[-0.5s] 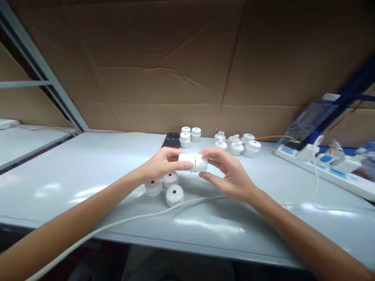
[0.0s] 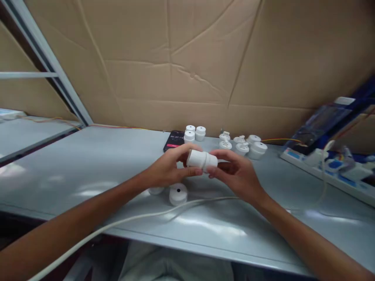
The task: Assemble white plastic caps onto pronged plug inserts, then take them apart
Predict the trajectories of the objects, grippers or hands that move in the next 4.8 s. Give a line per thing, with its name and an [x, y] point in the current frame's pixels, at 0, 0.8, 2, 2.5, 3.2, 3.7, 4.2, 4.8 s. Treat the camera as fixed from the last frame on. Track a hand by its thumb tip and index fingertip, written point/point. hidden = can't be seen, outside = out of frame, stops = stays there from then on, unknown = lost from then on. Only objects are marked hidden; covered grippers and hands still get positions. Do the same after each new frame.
white plastic cap: [211, 162] [206, 165] [206, 165] [203, 172] [211, 163] [208, 167] [214, 173] [212, 164]
white pronged plug insert: [196, 158] [189, 163] [190, 162] [186, 170] [193, 163] [190, 165] [197, 173] [194, 164]
left hand: [204, 171]/[202, 159] [200, 158]/[193, 171] [202, 161]/[198, 167] [201, 155]/[195, 179] [204, 173]/[199, 160] [203, 166]/[198, 167] [199, 182]/[208, 170] [205, 177]/[198, 158]
right hand: [206, 170]/[207, 159] [208, 175]/[205, 169] [208, 174]/[204, 170] [205, 181]/[200, 177] [206, 169]/[209, 159] [205, 179]/[209, 165] [210, 158]/[206, 168] [210, 156]/[212, 159]

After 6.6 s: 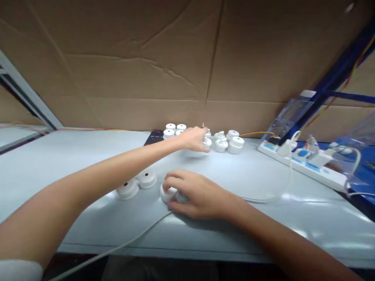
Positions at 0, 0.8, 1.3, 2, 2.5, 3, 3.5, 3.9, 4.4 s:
white plastic cap: [169, 193] [187, 151] [184, 155] [184, 158] [186, 157] [190, 160] [195, 158] [190, 161] [187, 162]
white pronged plug insert: [207, 143] [171, 160] [167, 155] [170, 156] [172, 157] [176, 160] [180, 158] [178, 162] [180, 169]
left hand: [209, 149]/[207, 137] [171, 167]/[173, 157] [168, 163]/[165, 150] [169, 166]/[168, 151] [168, 171]/[169, 152] [173, 170]/[170, 155] [178, 169]/[174, 156] [176, 155]/[170, 159] [181, 177]/[182, 159]
right hand: [171, 205]/[166, 198] [186, 161]/[185, 145] [182, 168]/[180, 152] [180, 172]/[177, 155] [179, 169]/[180, 151] [190, 148]/[180, 154] [182, 156]/[185, 152] [178, 162]/[181, 153] [174, 167]/[185, 155]

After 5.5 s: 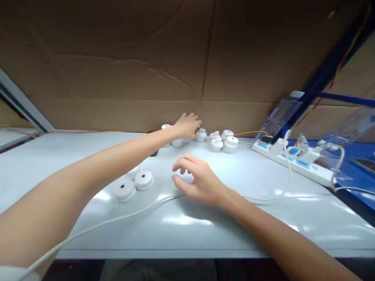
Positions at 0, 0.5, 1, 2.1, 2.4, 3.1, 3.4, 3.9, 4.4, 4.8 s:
white plastic cap: [144, 180] [144, 180] [168, 190] [177, 159] [176, 161] [174, 165] [180, 169] [179, 163] [178, 168] [193, 139]
white pronged plug insert: [201, 135] [206, 147] [190, 157] [162, 158] [163, 159] [160, 165] [165, 167] [166, 162] [173, 172] [192, 146]
left hand: [196, 136]/[200, 126] [204, 154]/[211, 148] [190, 166]/[195, 156] [161, 166]/[164, 155] [161, 166]/[166, 157] [162, 156]/[162, 171] [160, 181]/[166, 165] [163, 170]/[164, 159] [177, 183]/[181, 167] [190, 145]/[191, 136]
right hand: [176, 177]/[174, 177] [156, 204]/[147, 177] [163, 199]/[161, 186] [171, 170]/[169, 154] [170, 172]/[168, 156] [168, 178]/[165, 162] [171, 157]/[168, 172] [169, 161]/[176, 167] [168, 170]/[177, 160] [167, 191]/[171, 189]

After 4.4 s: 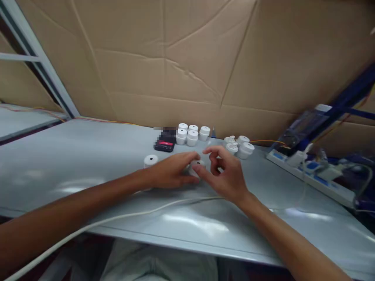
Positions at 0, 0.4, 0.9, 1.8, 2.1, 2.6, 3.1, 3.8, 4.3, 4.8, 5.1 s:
white plastic cap: [199, 166] [209, 140] [204, 137] stops
white pronged plug insert: [192, 169] [207, 147] [203, 144] stops
white plastic cap: [148, 181] [148, 181] [148, 181] [163, 178] [177, 178] [198, 179] [200, 184] [205, 154] [188, 167] [189, 172] [190, 169]
white pronged plug insert: [231, 148] [231, 148] [231, 148] [231, 148] [231, 148] [235, 148] [227, 152] [182, 157] [173, 165] [175, 170] [176, 168]
white plastic cap: [151, 162] [151, 162] [151, 162] [181, 166] [206, 164] [218, 165] [218, 165] [218, 165] hidden hidden hidden
left hand: [198, 180]/[201, 166] [208, 146]/[209, 137] [201, 144]/[201, 136] [191, 156]/[185, 163] [207, 158]/[199, 166] [237, 154]/[235, 146] [228, 159]/[232, 148] [186, 166]/[188, 158] [179, 167]/[179, 166] [179, 184]/[180, 164] [183, 177]/[179, 166]
right hand: [194, 166]/[202, 158] [191, 186]/[193, 185] [194, 181]/[194, 180] [175, 194]/[168, 174] [177, 189]/[185, 189] [199, 182]/[197, 177] [201, 192]/[195, 186] [203, 158]/[206, 151] [190, 177]/[188, 162] [187, 169]/[183, 174] [185, 176]/[186, 164]

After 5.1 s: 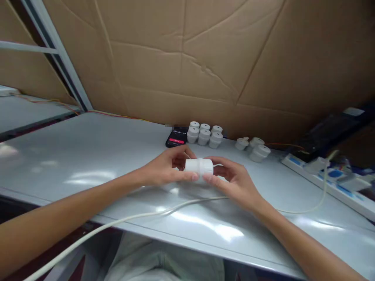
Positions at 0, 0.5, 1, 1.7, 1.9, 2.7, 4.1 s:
white plastic cap: [206, 169] [207, 169] [238, 126] [232, 133] [232, 133] stops
white pronged plug insert: [192, 167] [199, 172] [237, 135] [230, 139] [229, 139] stops
white pronged plug insert: [242, 144] [242, 144] [242, 144] [242, 144] [242, 144] [225, 136] [208, 158]
left hand: [201, 177]/[195, 165] [197, 181]/[211, 169] [242, 138]/[239, 123] [232, 141]/[237, 132] [237, 143]/[241, 132] [236, 142]/[235, 139] [221, 167]/[212, 158]
right hand: [203, 176]/[202, 163] [204, 167]/[206, 168] [224, 168]/[219, 167] [227, 171]/[218, 163] [226, 172]/[217, 164] [220, 168]/[217, 158] [220, 153]/[213, 158]

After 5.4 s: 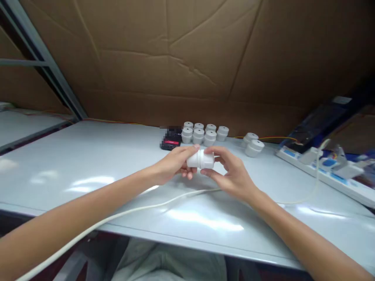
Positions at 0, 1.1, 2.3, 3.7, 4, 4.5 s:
white plastic cap: [207, 159] [214, 160] [236, 134] [222, 139] stops
white pronged plug insert: [193, 159] [201, 156] [234, 140] [220, 148] stops
left hand: [204, 144]/[202, 161] [217, 177]/[210, 149] [202, 186]/[201, 179] [200, 191]/[198, 155] [199, 193]/[198, 156] [193, 194]/[197, 158]
right hand: [201, 170]/[204, 154] [213, 145]/[209, 164] [236, 133]/[240, 131] [191, 177]/[191, 152] [191, 184]/[189, 155] [191, 186]/[189, 157]

